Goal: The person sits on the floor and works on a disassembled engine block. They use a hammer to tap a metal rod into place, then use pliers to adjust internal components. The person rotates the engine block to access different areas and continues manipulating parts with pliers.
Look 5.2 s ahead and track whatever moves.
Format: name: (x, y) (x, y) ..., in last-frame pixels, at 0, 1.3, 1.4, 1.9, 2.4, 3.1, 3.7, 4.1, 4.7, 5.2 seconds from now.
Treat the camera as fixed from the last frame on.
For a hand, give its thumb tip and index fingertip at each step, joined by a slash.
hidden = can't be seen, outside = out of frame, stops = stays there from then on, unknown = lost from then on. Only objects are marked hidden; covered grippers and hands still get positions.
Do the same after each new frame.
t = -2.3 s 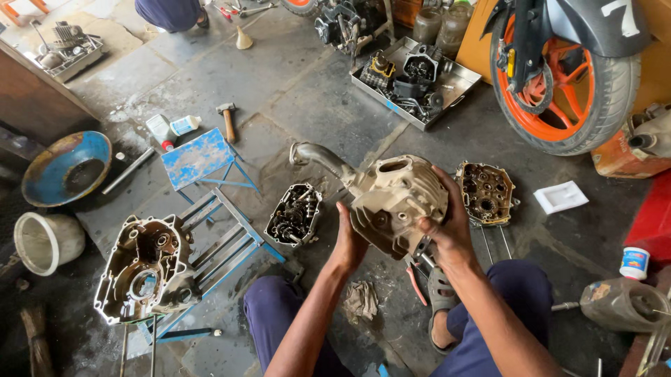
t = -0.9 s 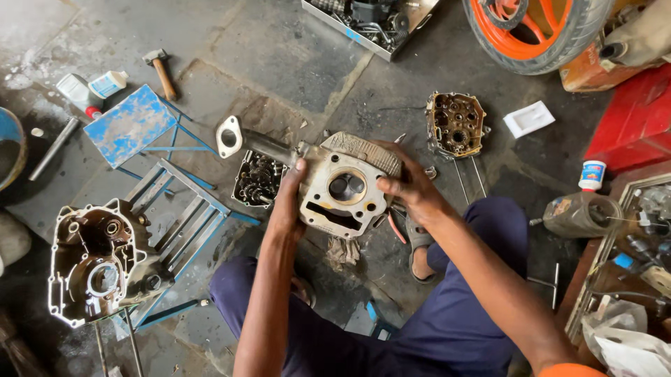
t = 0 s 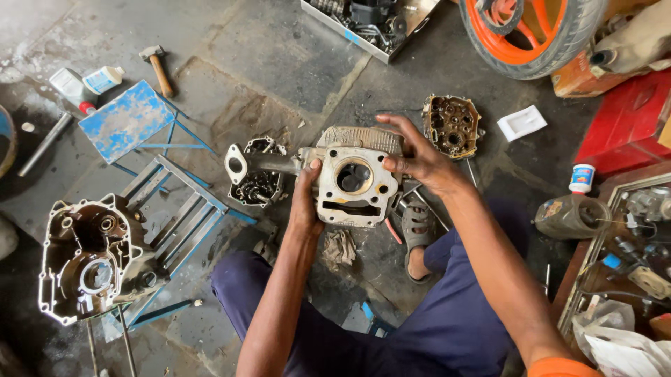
metal cylinder head with intake pipe: (353, 178) (382, 163) (347, 168) (358, 166) (335, 145) (247, 155) (263, 156) (292, 155) (390, 128) (368, 237)
left hand: (315, 164)/(331, 159) (326, 157)/(340, 153) (330, 159)/(344, 155) (324, 157)/(345, 157) (296, 149)/(315, 137) (207, 173)/(226, 147) (220, 170)/(240, 147) (246, 172)/(263, 148) (331, 187)/(322, 161) (340, 224)/(342, 195)
right hand: (388, 164)/(379, 120) (268, 187)/(285, 101) (309, 179)/(324, 112) (365, 192)/(364, 169) (490, 207)/(495, 188) (422, 177)/(403, 169) (385, 178)/(376, 180) (341, 197)/(355, 170) (433, 145)/(411, 119) (399, 225)/(375, 187)

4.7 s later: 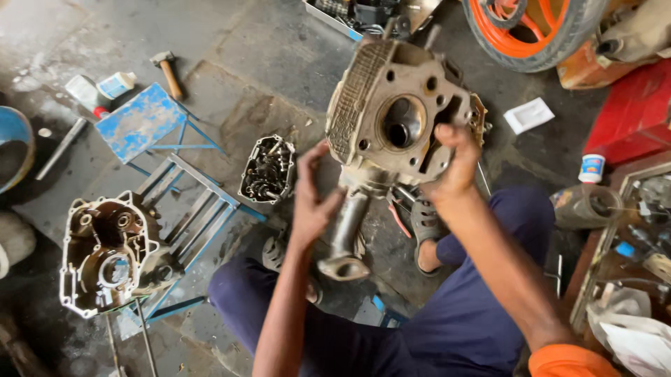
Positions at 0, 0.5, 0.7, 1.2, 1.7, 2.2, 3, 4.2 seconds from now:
metal cylinder head with intake pipe: (398, 117) (378, 228) (376, 229) (386, 211) (386, 176) (350, 139) (270, 135) (238, 150)
left hand: (341, 177)/(331, 153) (350, 215)/(351, 187) (351, 219)/(348, 196) (351, 197)/(353, 192) (335, 170)/(358, 166) (308, 152)/(325, 143) (231, 163)/(243, 144) (201, 184)/(214, 157)
right hand: (442, 132)/(419, 109) (409, 214)/(384, 178) (407, 213)/(379, 178) (393, 187)/(371, 157) (377, 152)/(361, 123) (356, 174)/(343, 153) (424, 157)/(426, 146) (387, 229)/(385, 222)

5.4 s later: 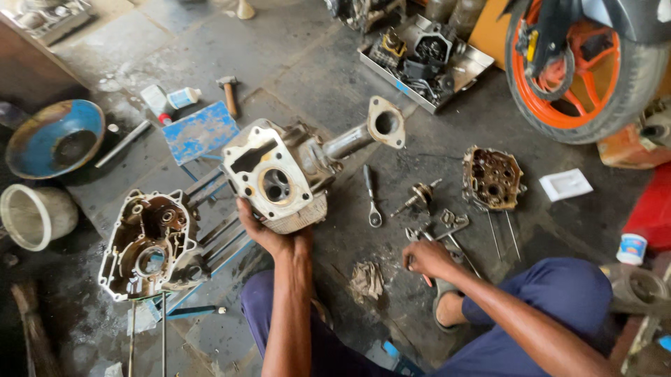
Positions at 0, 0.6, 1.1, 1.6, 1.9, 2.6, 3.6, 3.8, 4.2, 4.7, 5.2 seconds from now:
metal cylinder head with intake pipe: (278, 176) (243, 175) (242, 176) (274, 179) (338, 187) (421, 189) (418, 189) (410, 181) (309, 184) (193, 248) (197, 200)
dirty crumpled rag: (366, 281) (366, 281) (366, 281) (366, 281) (366, 281) (366, 281) (366, 281) (366, 281) (366, 281) (363, 281) (361, 234)
left hand: (236, 202)/(250, 176) (212, 214)/(229, 181) (210, 215)/(224, 182) (235, 207)/(249, 180) (290, 191)/(313, 170) (428, 239)/(369, 171) (416, 253)/(353, 172) (410, 242)/(352, 170) (293, 261)/(278, 196) (152, 332)/(167, 255) (154, 302)/(171, 226)
right hand: (411, 267)/(406, 265) (426, 260)/(428, 260) (457, 234)/(455, 230) (460, 174)/(465, 163) (412, 220)/(400, 188) (401, 107)/(423, 113) (472, 172)/(464, 117) (485, 185)/(478, 128) (420, 232)/(415, 226) (370, 290)/(365, 282) (354, 234)/(356, 228)

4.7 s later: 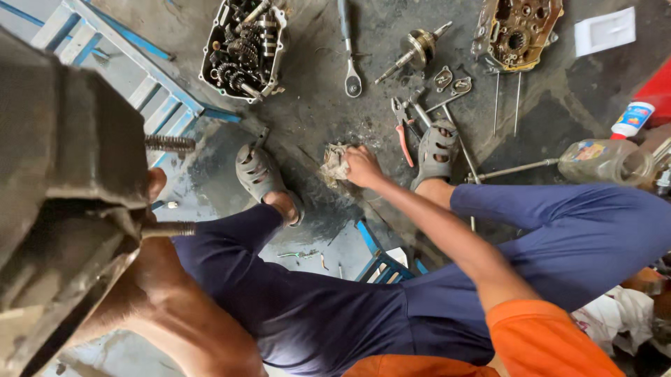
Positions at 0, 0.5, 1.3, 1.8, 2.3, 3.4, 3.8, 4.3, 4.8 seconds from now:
metal cylinder head with intake pipe: (63, 199) outside (74, 142) (97, 158) (46, 146) (352, 156) (281, 149) (293, 173) (292, 184)
pliers with red and black handles: (404, 130) (404, 130) (404, 130) (404, 130) (401, 121) (431, 69) (398, 105) (375, 148) (370, 152)
dirty crumpled rag: (337, 165) (336, 123) (336, 179) (353, 176) stops
left hand: (37, 356)/(18, 214) (6, 335)/outside (14, 318)/outside outside/(31, 173) (106, 327)/(48, 195) (244, 227)/(253, 144) (240, 132)/(243, 135) (311, 191)/(288, 172) (281, 192)/(261, 173)
right hand: (343, 171)/(338, 161) (326, 118)/(329, 108) (331, 168)/(331, 170) (373, 154)/(381, 146) (388, 124)/(412, 110) (425, 124)/(401, 86) (452, 162)/(446, 111) (444, 186)/(414, 169) (416, 188)/(402, 161)

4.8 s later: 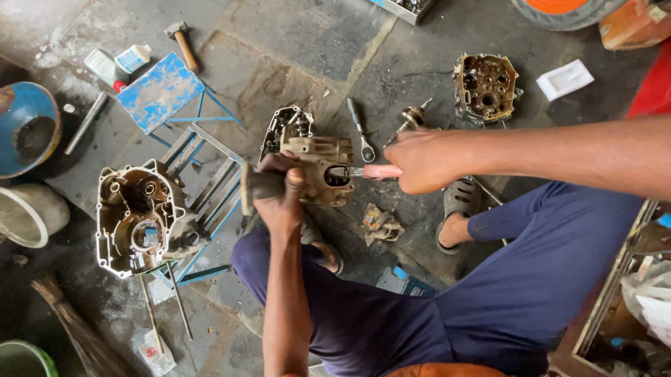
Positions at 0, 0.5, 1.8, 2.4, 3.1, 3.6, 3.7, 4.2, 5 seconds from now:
metal cylinder head with intake pipe: (312, 173) (304, 193) (308, 187) (321, 199) (321, 203) (334, 201) (342, 212) (229, 199) (302, 206)
pliers with red and black handles: (372, 172) (365, 163) (418, 201) (382, 214) (376, 214) (383, 220) (408, 232) (474, 190) (432, 205)
left hand: (304, 170)/(294, 174) (280, 172)/(279, 175) (203, 221)/(235, 208) (280, 217)/(284, 211) (309, 193)/(301, 202) (325, 190)/(315, 201) (332, 198)/(320, 206) (195, 193)/(194, 200) (205, 256)/(226, 244)
right hand: (402, 179)/(391, 167) (420, 182)/(430, 195) (458, 255)/(382, 220) (404, 236)/(391, 242) (409, 236)/(355, 205) (430, 241)/(402, 227) (430, 264)/(375, 233) (531, 216)/(483, 195) (483, 220)/(452, 206)

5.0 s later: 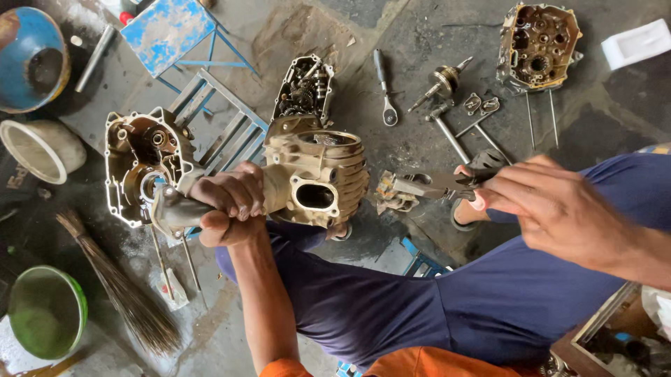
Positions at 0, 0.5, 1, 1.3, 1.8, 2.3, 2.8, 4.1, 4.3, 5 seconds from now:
metal cylinder head with intake pipe: (312, 178) (377, 197) (333, 180) (337, 185) (343, 180) (344, 180) (342, 181) (381, 200) (379, 193) (293, 185)
pliers with red and black handles: (456, 188) (351, 95) (428, 146) (425, 236) (409, 220) (408, 218) (413, 217) (439, 247) (411, 233) (470, 249)
left hand: (205, 227)/(230, 212) (381, 174)/(377, 162) (245, 189)/(264, 193) (210, 238)/(254, 214) (272, 251)/(291, 220) (288, 250)/(301, 220) (297, 237)/(300, 215) (365, 223)/(345, 227) (364, 212)/(343, 214) (203, 231)/(218, 228)
right hand: (512, 209)/(479, 190) (377, 157)/(385, 145) (482, 228)/(424, 197) (482, 289)/(409, 249) (446, 263)/(414, 251) (435, 260)/(423, 253) (440, 256)/(429, 232) (475, 290)/(468, 275) (472, 276)/(471, 220) (517, 250)/(506, 211)

